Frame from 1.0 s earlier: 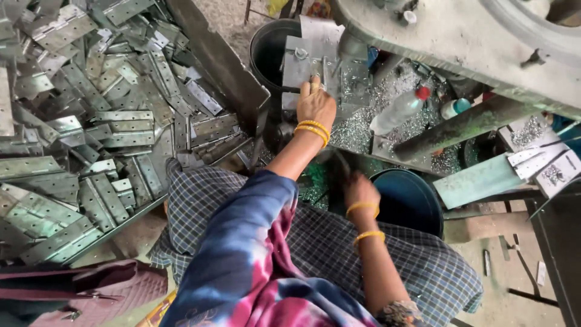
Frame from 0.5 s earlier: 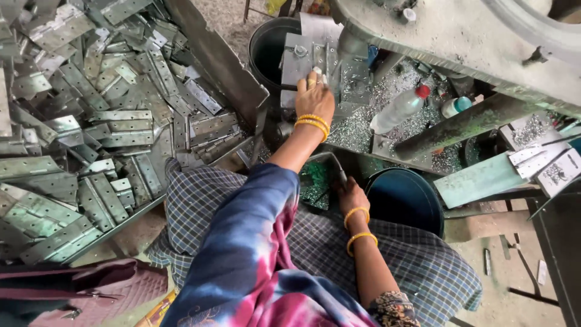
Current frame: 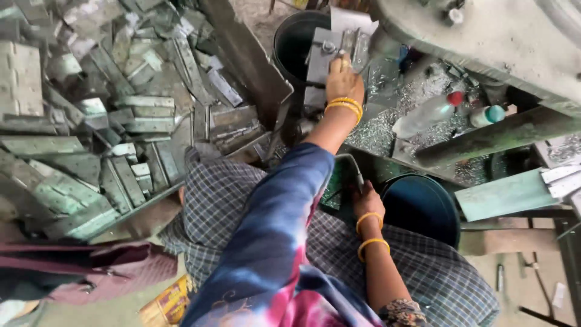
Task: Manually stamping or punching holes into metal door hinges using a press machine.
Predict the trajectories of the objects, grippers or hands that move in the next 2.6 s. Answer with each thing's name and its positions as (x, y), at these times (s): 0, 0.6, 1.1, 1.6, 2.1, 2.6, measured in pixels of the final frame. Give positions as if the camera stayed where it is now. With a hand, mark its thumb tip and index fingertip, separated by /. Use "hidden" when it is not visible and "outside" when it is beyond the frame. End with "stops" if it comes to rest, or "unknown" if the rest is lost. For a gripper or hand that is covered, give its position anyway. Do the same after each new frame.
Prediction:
bent metal press lever: (356, 170) (382, 156) (376, 151) (361, 171) (360, 168) (356, 169)
steel door hinge: (353, 49) (347, 60) stops
steel door hinge: hidden hidden (202, 114) (288, 65) (314, 64) (314, 86)
left hand: (353, 78)/(347, 71) (201, 99)/(189, 95) (201, 128)/(194, 121) (278, 87)/(278, 77) (314, 106)/(322, 93) (319, 111)/(326, 94)
right hand: (354, 191)/(363, 189) (391, 177)/(414, 180) (384, 167)/(404, 165) (363, 188)/(374, 188) (359, 188)/(371, 186) (359, 186)/(370, 184)

